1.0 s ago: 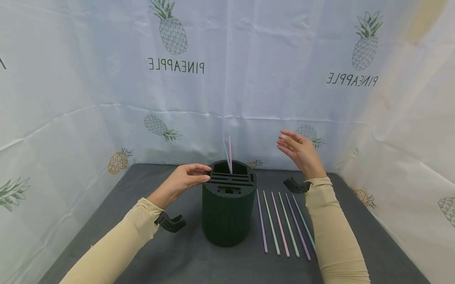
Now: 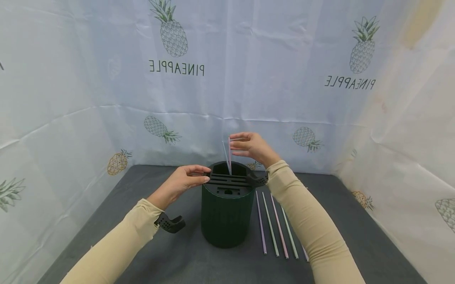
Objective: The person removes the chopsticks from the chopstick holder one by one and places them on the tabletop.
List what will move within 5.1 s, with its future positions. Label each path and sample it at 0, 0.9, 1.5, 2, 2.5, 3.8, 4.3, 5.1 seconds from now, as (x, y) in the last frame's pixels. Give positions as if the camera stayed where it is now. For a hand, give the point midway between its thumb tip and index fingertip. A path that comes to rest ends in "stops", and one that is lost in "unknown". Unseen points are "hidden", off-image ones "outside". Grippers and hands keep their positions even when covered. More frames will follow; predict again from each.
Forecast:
pink chopstick: (230, 159) (231, 158) (267, 128) (303, 171) (317, 213) (315, 233) (315, 233) hidden
right hand: (230, 141) (230, 142) (285, 95) (312, 140) (314, 183) (303, 207) (304, 204) (264, 126)

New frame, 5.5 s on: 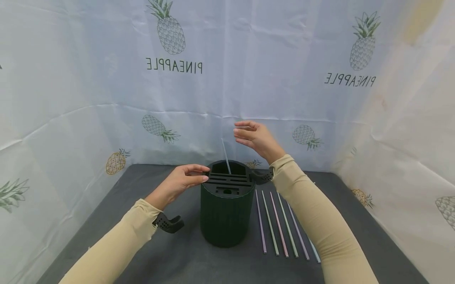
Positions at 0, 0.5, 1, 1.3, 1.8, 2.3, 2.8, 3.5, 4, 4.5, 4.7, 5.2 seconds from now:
light blue chopstick: (227, 160) (227, 160) (229, 162) (235, 154) (283, 131) (311, 178) (324, 219) (325, 231) (321, 229) (313, 215) stops
right hand: (236, 127) (222, 144) (223, 145) (239, 123) (302, 96) (318, 144) (317, 187) (313, 204) (310, 207) stops

